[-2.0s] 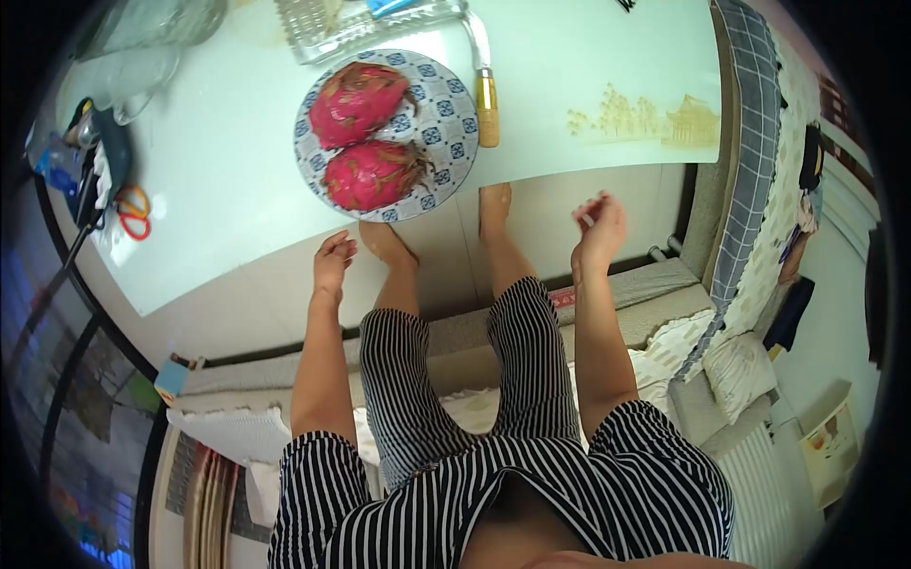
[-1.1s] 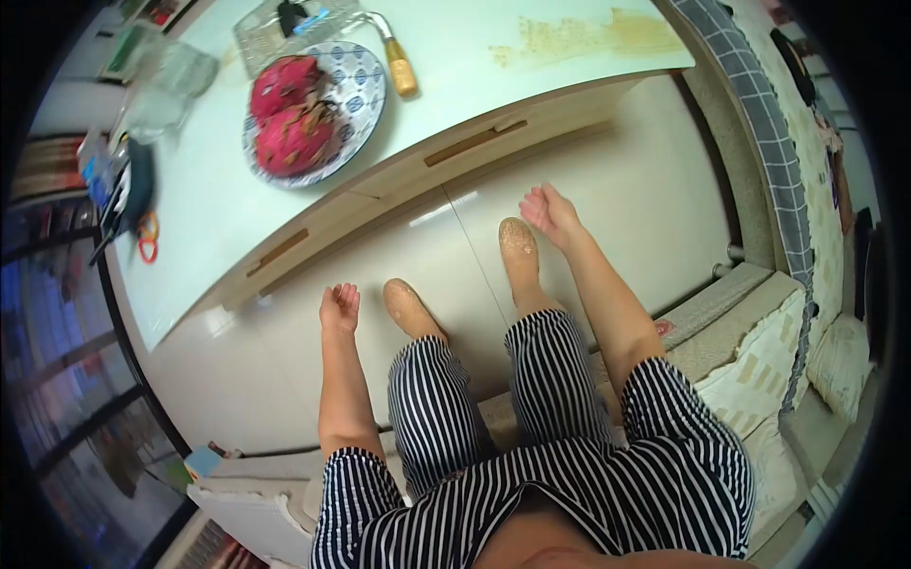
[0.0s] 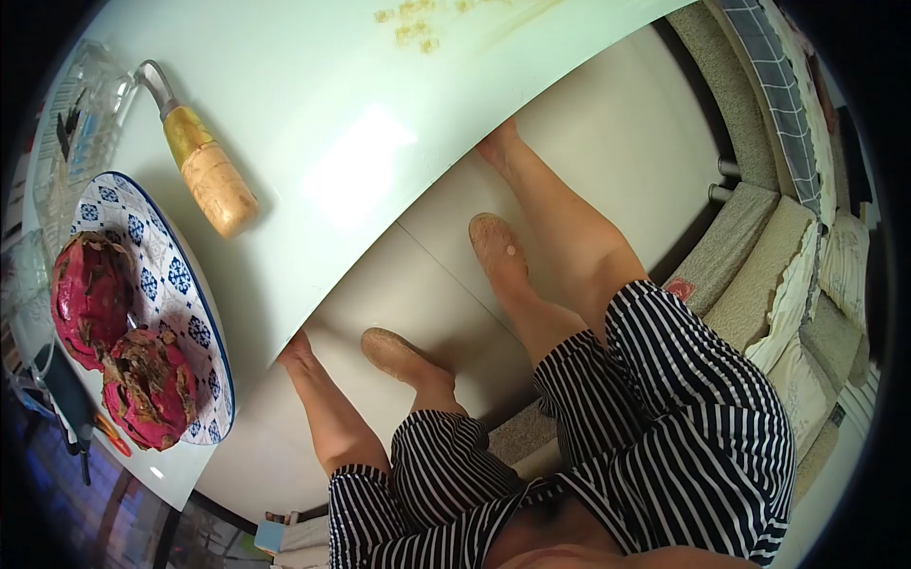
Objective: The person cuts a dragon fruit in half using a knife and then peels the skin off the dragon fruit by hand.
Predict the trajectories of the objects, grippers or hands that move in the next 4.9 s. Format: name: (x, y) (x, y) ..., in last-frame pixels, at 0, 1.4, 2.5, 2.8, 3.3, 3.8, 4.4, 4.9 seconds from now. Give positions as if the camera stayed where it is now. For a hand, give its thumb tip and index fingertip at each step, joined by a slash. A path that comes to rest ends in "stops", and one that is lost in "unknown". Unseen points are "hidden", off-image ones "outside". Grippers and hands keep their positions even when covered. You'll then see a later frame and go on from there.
blue and white patterned plate: (154, 306) (154, 306) (154, 306) (154, 306) (237, 337) (216, 352) (143, 384) (137, 399)
curved knife with wooden handle: (177, 119) (177, 119) (177, 119) (177, 119) (321, 129) (349, 115) (342, 129) (338, 123)
dragon fruit: (91, 299) (91, 299) (91, 299) (91, 299) (91, 299) (153, 332) (107, 370) (99, 366)
dragon fruit: (148, 387) (148, 387) (148, 387) (148, 387) (148, 387) (228, 422) (156, 433) (154, 432)
left hand: (247, 331)/(259, 309) (271, 326)/(283, 307) (353, 568)/(325, 542) outside/(212, 539) (132, 420)/(156, 381) (156, 426)/(172, 404) (107, 439)/(106, 419) (112, 399)/(63, 371)
right hand: (495, 82)/(466, 89) (531, 157)/(520, 165) (614, 503)/(663, 447) (635, 453)/(664, 380) (284, 234)/(386, 171) (341, 213)/(423, 184) (323, 225)/(408, 179) (338, 212)/(404, 155)

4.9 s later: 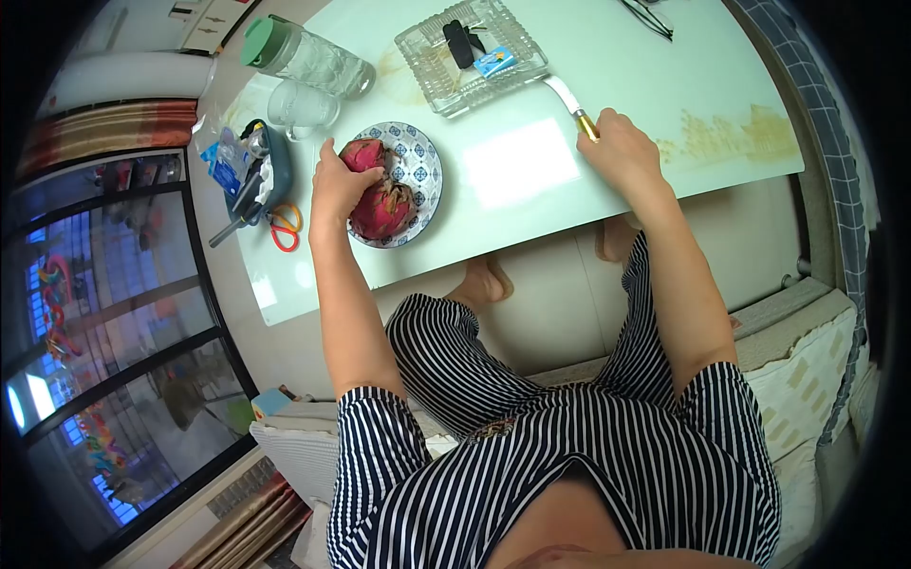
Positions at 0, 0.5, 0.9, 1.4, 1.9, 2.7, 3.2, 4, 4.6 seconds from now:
curved knife with wooden handle: (581, 118) (583, 119) (602, 119) (603, 121) (571, 180) (555, 164) (552, 162) stops
dragon fruit: (362, 158) (396, 130) (522, 137) (521, 135) (516, 140) (517, 133) (517, 132) (511, 132) (509, 133)
left hand: (380, 170)/(330, 142) (413, 159)/(347, 101) (538, 165)/(476, 94) (542, 158)/(487, 102) (518, 156)/(485, 129) (513, 136)/(492, 130) (511, 136)/(498, 131) (505, 135)/(498, 132) (499, 132)/(501, 132)
right hand: (587, 137)/(605, 134) (594, 139)/(610, 135) (612, 139)/(629, 135) (605, 137)/(616, 131) (565, 207)/(570, 190) (551, 193)/(562, 174) (550, 190)/(562, 174) (548, 185)/(559, 174) (543, 183)/(557, 177)

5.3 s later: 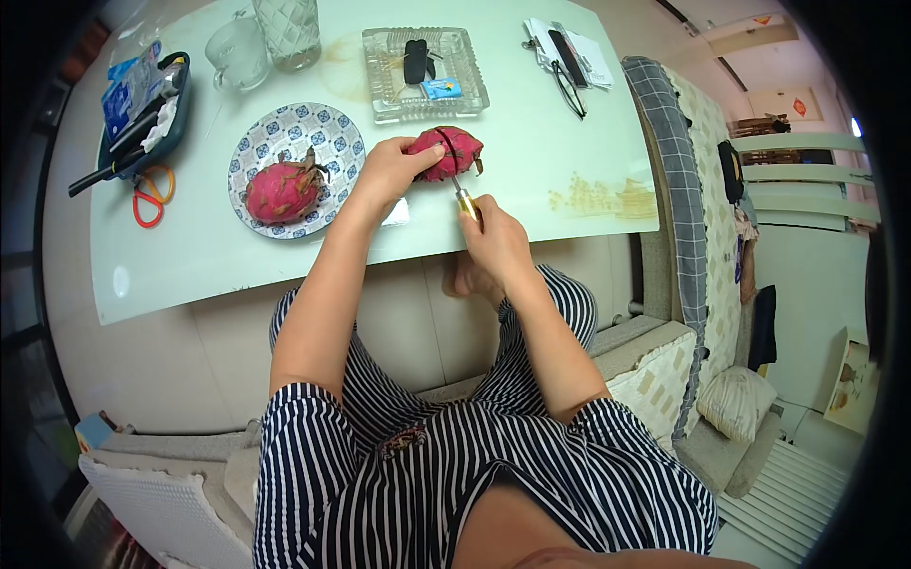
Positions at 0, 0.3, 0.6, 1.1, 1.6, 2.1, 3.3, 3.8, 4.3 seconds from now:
curved knife with wooden handle: (463, 196) (470, 216) (471, 222) (479, 252) (547, 182) (525, 150) (479, 134) (461, 147) (540, 156)
dragon fruit: (443, 154) (431, 155) (431, 156) (431, 160) (424, 167) (430, 170) (432, 107) (424, 98) (263, 86)
left hand: (445, 147)/(434, 152) (446, 146)/(436, 151) (447, 151)/(433, 151) (444, 154)/(434, 154) (432, 174)/(417, 142) (435, 202)/(423, 129) (447, 126)/(435, 100) (419, 98)/(427, 85) (231, 115)/(255, 63)
right hand: (465, 214)/(476, 213) (473, 238)/(485, 237) (474, 243)/(486, 243) (478, 270)/(490, 268) (541, 204)/(553, 198) (520, 169)/(536, 162) (487, 163)/(479, 148) (468, 174)/(462, 160) (541, 169)/(546, 168)

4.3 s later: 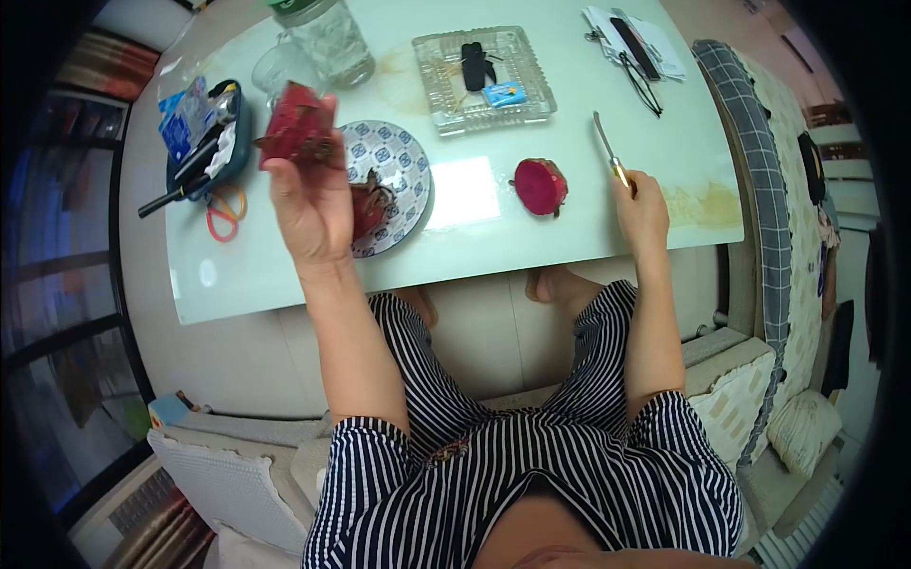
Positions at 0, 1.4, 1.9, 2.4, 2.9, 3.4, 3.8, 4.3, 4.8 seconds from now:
dragon fruit: (298, 128) (281, 137) (320, 117) (334, 117) (446, 74) (489, 79) (496, 89) (502, 96) (496, 83)
dragon fruit: (363, 211) (624, 106) (633, 115) stops
square glass tray: (483, 78) (483, 78) (483, 78) (486, 98) stops
left hand: (266, 168)/(289, 102) (265, 156)/(281, 118) (306, 132)/(319, 101) (330, 133)/(336, 102) (499, 117)/(405, 42) (528, 121)/(454, 43) (527, 129)/(469, 50) (527, 136)/(481, 57) (498, 98)/(483, 73)
right hand: (617, 178)/(623, 176) (609, 115)/(638, 103) (483, 121)/(478, 109) (479, 145)/(478, 138) (547, 80)/(545, 76) (546, 79)/(534, 81) (537, 96)/(530, 100) stops

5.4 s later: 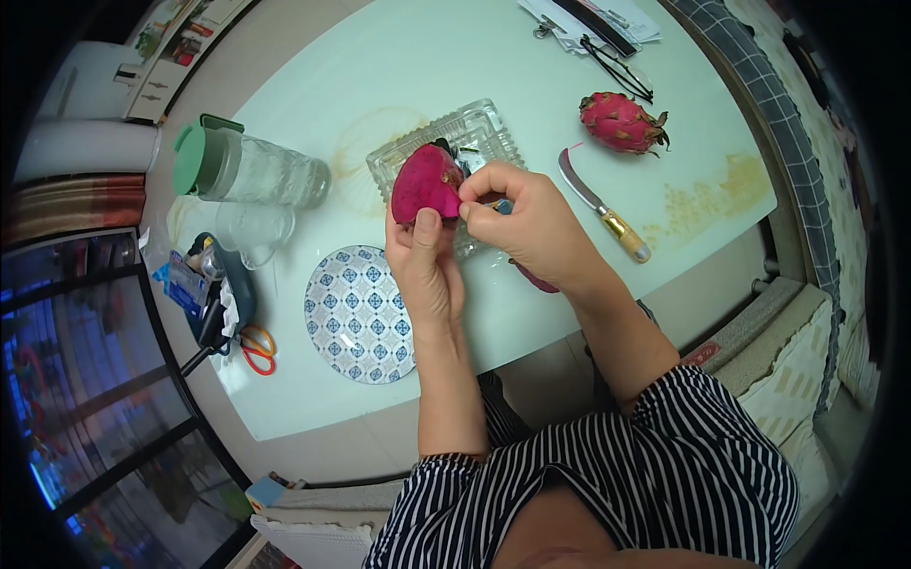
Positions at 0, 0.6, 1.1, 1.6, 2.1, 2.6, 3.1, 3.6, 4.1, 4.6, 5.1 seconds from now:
dragon fruit: (426, 185) (437, 195) (403, 187) (424, 186) (426, 197) (393, 212) (389, 222) (420, 211) (422, 170) (419, 175) (421, 185)
pink dragon fruit peel: (448, 202) (462, 215) (450, 198) (478, 193) (476, 193) (469, 192) (465, 190) (485, 199) (487, 197) (474, 185) (478, 213)
left hand: (423, 209)/(415, 175) (384, 217)/(420, 177) (407, 213)/(391, 178) (433, 209)/(400, 179) (372, 226)/(405, 180) (346, 248)/(389, 180) (338, 265)/(381, 174) (360, 253)/(388, 186) (409, 218)/(405, 161) (447, 199)/(394, 174) (383, 212)/(412, 163)
right hand: (463, 211)/(461, 207) (484, 215)/(469, 215) (472, 194)/(462, 178) (477, 195)/(479, 194) (489, 195)/(492, 195) (497, 187)/(507, 195) (500, 186)/(481, 173) (500, 191)/(476, 166) (479, 184)/(471, 185) (469, 190)/(476, 190) (471, 195)/(481, 201)

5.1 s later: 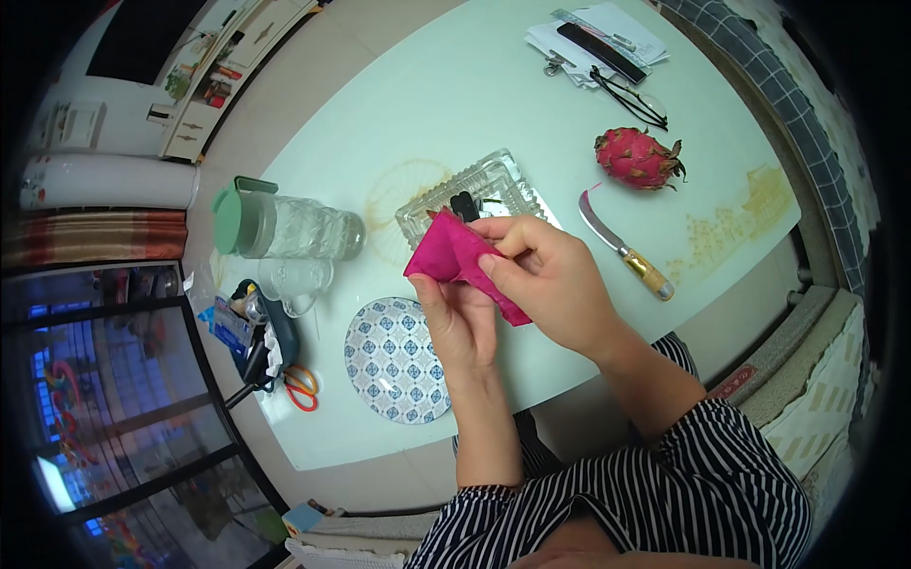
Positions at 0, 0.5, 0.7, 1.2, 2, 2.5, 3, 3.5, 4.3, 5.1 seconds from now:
dragon fruit: (440, 250) (436, 233) (428, 251) (421, 267) (408, 284) (404, 283) (384, 313) (447, 344) (338, 339) (380, 349)
pink dragon fruit peel: (491, 276) (480, 249) (472, 276) (473, 271) (487, 274) (481, 271) (480, 203) (470, 254) stops
left hand: (406, 278)/(433, 225) (398, 274)/(434, 224) (393, 284)/(422, 236) (456, 280)/(390, 246) (374, 315)/(407, 243) (375, 330)/(396, 235) (373, 372)/(365, 257) (474, 392)/(402, 269) (299, 366)/(337, 308) (402, 361)/(359, 338)
right hand: (484, 259)/(495, 263) (482, 261)/(492, 258) (475, 288)/(483, 277) (474, 279)/(475, 260) (497, 270)/(520, 269) (492, 278)/(499, 271) (498, 222)/(498, 214) (447, 288)/(440, 295) (487, 244)/(466, 206) (533, 273)/(529, 224)

